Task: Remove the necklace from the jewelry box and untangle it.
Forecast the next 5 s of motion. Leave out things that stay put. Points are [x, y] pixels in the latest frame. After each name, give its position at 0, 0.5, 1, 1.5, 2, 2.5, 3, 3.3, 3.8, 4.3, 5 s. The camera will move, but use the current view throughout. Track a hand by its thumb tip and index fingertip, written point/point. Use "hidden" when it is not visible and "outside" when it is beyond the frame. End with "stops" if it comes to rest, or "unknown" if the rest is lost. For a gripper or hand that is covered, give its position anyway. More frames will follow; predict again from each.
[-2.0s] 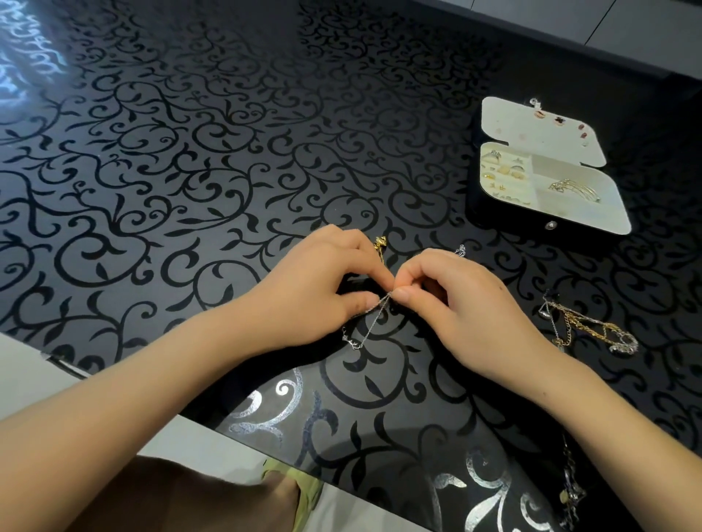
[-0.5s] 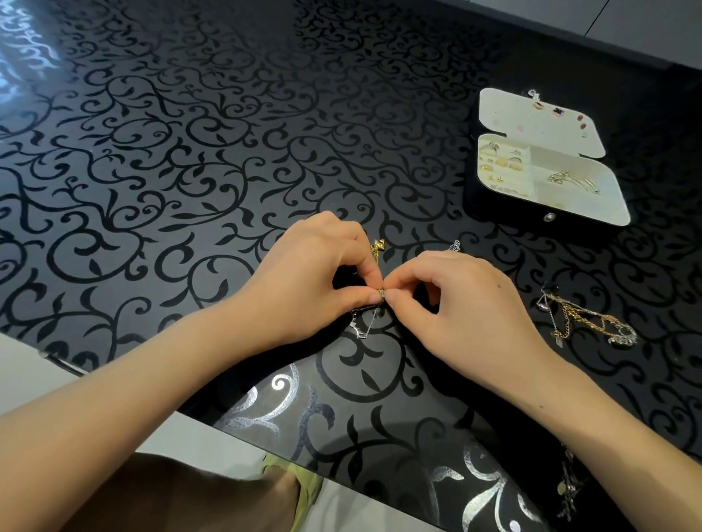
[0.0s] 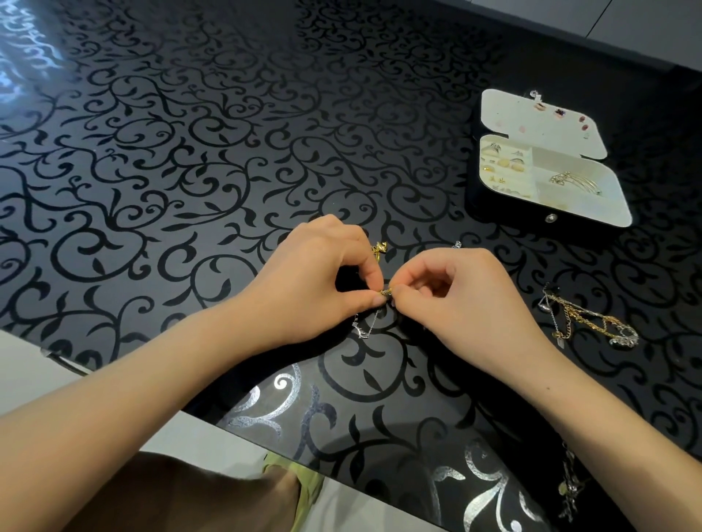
gold chain necklace with pendant: [380, 252] [380, 252] [383, 257] [385, 255] [381, 262] [384, 260] [385, 256] [389, 269] [400, 274] [399, 268] [386, 238]
thin silver chain necklace: [367, 322] [368, 326] [371, 319] [375, 319] [371, 313] [371, 312] [372, 322] [404, 284] [426, 267] [417, 272] [424, 280]
left hand: [392, 300]/[383, 294] [401, 292]/[392, 290] [396, 286]/[392, 289] [397, 288]/[398, 288] [384, 280]/[381, 278] [391, 281]/[388, 283] [394, 287]/[388, 291] [384, 266]/[385, 271] [383, 262]/[384, 262] [380, 277]/[386, 257] [356, 168]/[370, 259]
right hand: [391, 291]/[389, 301] [390, 286]/[386, 294] [393, 283]/[385, 292] [392, 287]/[387, 297] [394, 285]/[388, 299] [390, 281]/[381, 293] [394, 282]/[391, 292] [421, 281]/[412, 296] [431, 273]/[434, 276] [433, 271]/[444, 272] [448, 277]/[467, 274]

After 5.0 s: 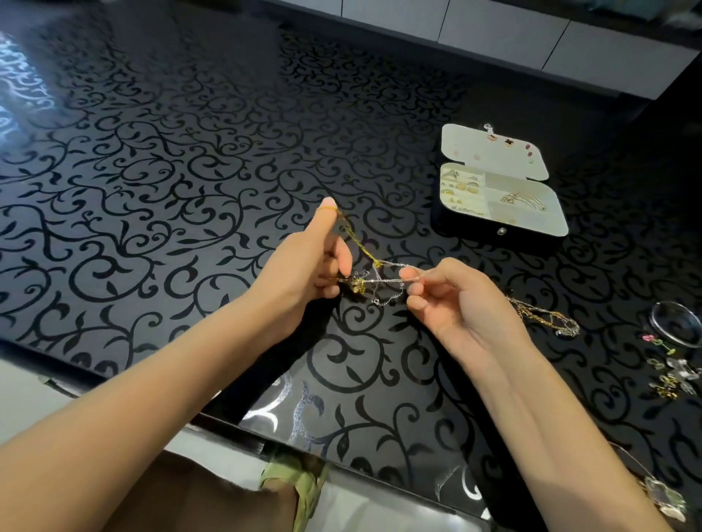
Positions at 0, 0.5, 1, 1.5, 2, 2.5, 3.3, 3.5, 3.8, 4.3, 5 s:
gold chain necklace with pendant: [360, 252] [322, 286] [301, 279] [307, 255] [320, 234] [326, 221] stops
thin silver chain necklace: [389, 284] [405, 309] [409, 299] [424, 293] [401, 234] [442, 284] [381, 216] [379, 222] [386, 220] stops
tangled gold and silver pendant necklaces: [528, 448] [528, 448] [528, 448] [528, 448] [528, 448] [528, 448] [528, 448] [528, 448] [528, 448] [528, 448] [561, 460]
left hand: [333, 196]/[347, 271] [304, 177]/[348, 246] [301, 190]/[329, 209] [314, 202]/[331, 155] [323, 195]/[342, 170] [389, 250]/[446, 232] [375, 175]/[357, 176] [370, 177]/[359, 174] [364, 165]/[367, 143] [494, 327]/[507, 327] [508, 442]/[506, 442]
right hand: [415, 284]/[428, 279] [399, 291]/[385, 286] [421, 218]/[393, 225] [419, 234]/[389, 213] [409, 246]/[371, 207] [438, 223]/[393, 176] [397, 249]/[400, 272] [386, 248]/[393, 257] [410, 281]/[407, 271] [595, 394]/[581, 394] [613, 485]/[620, 467]

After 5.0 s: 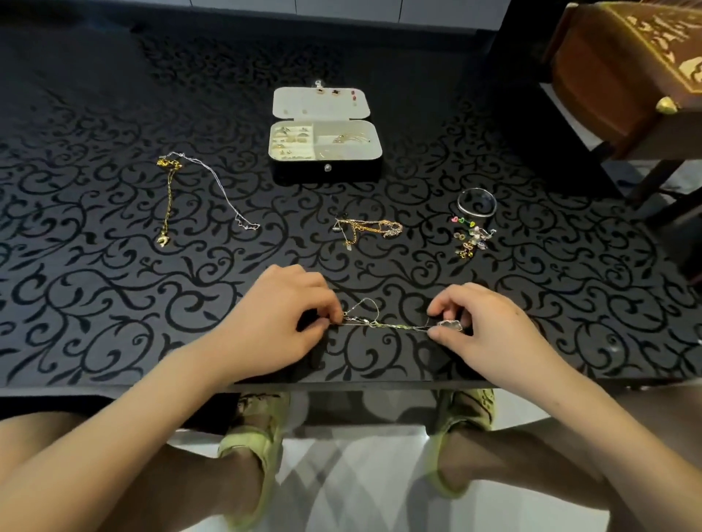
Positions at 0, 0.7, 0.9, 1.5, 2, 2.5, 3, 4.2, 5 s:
tangled gold and silver pendant necklaces: [384, 324] [323, 314] [331, 314] [358, 309] [354, 308] [353, 311] [350, 311] [358, 314] [359, 314]
left hand: [331, 321]/[340, 324] [250, 291]/[268, 292] [271, 293]/[290, 290] [316, 316]/[338, 308] [313, 319]/[335, 311] [310, 320]/[335, 314] [303, 325]/[336, 321] [316, 318]/[341, 309] [354, 304]/[343, 303]
right hand: [423, 328]/[423, 313] [377, 334]/[372, 318] [382, 325]/[379, 316] [381, 301]/[382, 290] [389, 315]/[399, 320] [385, 313]/[396, 319] [363, 285]/[360, 275] [390, 294]/[372, 295] [403, 340]/[356, 318]

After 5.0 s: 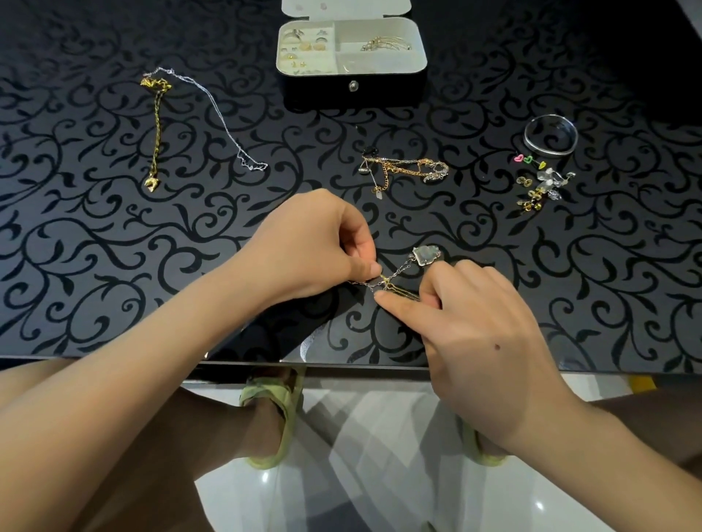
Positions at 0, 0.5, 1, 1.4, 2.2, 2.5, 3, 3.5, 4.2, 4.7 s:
tangled gold and silver pendant necklaces: [391, 282] [394, 284] [394, 289] [394, 285] [382, 281] [379, 282] [381, 276] [376, 272] [391, 272] [385, 271]
left hand: [384, 268]/[371, 267] [390, 281]/[391, 271] [391, 275]/[385, 285] [384, 268]/[385, 274] [386, 256]/[385, 267] [390, 253]/[388, 263] [387, 244]/[380, 257] [388, 236]/[387, 252] [377, 236]/[373, 251] [367, 224]/[364, 236]
right hand: [446, 316]/[387, 286] [445, 317]/[383, 284] [430, 274]/[420, 248] [412, 272]/[417, 265] [382, 279]/[378, 255] [380, 278]/[359, 267] [390, 270]/[384, 280] [367, 265]/[371, 284] [419, 217]/[438, 252] [417, 215]/[445, 255]

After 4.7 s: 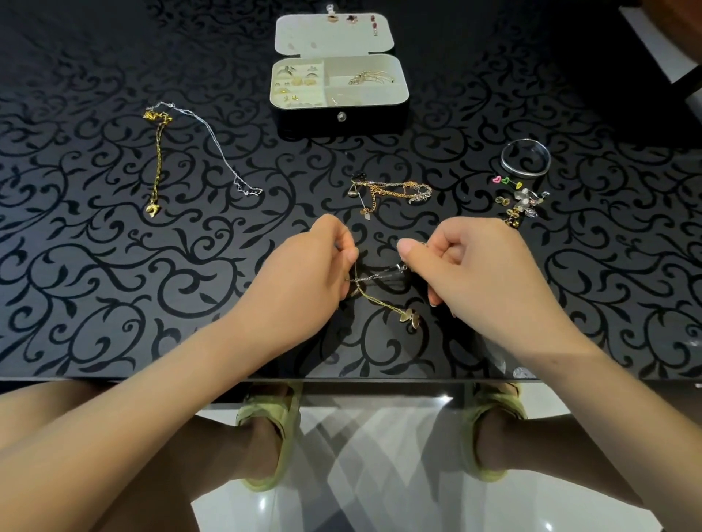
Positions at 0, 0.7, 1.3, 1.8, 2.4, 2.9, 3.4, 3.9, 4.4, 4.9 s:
tangled gold and silver pendant necklaces: [373, 287] [391, 321] [390, 300] [381, 303] [362, 304] [293, 290] [326, 296] [325, 294] [325, 289] [328, 277]
left hand: [355, 244]/[353, 255] [389, 279]/[384, 281] [367, 272]/[386, 260] [335, 294]/[340, 285] [284, 283]/[284, 281] [284, 259]/[291, 262] [309, 295]/[297, 245] [303, 297]/[296, 288] [282, 274]/[282, 267] [275, 251]/[283, 260]
right hand: [401, 235]/[430, 272] [385, 311]/[407, 300] [394, 332]/[407, 317] [415, 310]/[420, 310] [399, 261]/[404, 275] [279, 294]/[286, 279] [300, 268]/[305, 292] [294, 262]/[316, 292] [312, 239]/[318, 268] [322, 241]/[327, 257]

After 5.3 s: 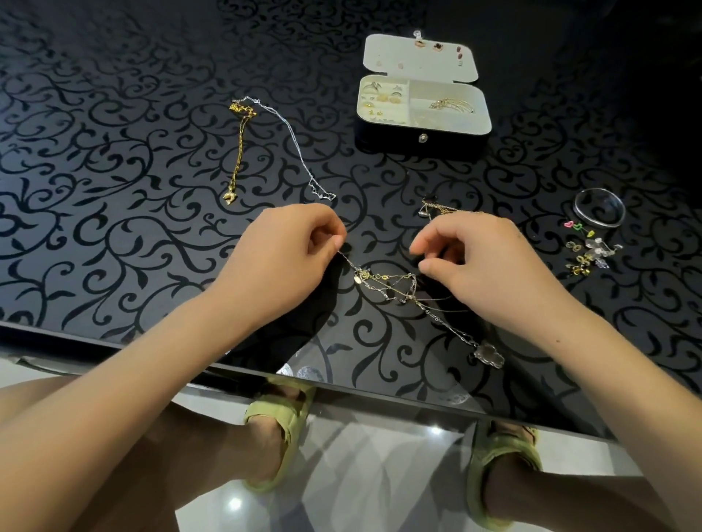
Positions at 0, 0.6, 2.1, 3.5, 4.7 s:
tangled gold and silver pendant necklaces: [403, 292] [418, 312] [416, 325] [404, 329] [406, 327]
left hand: [341, 233]/[347, 237] [355, 312]/[390, 307] [353, 321]/[396, 328] [345, 318]/[395, 321] [353, 320]/[394, 327]
right hand: [419, 259]/[408, 256] [434, 348]/[445, 353] [434, 278]/[441, 290] [442, 311]/[397, 321] [456, 302]/[411, 318]

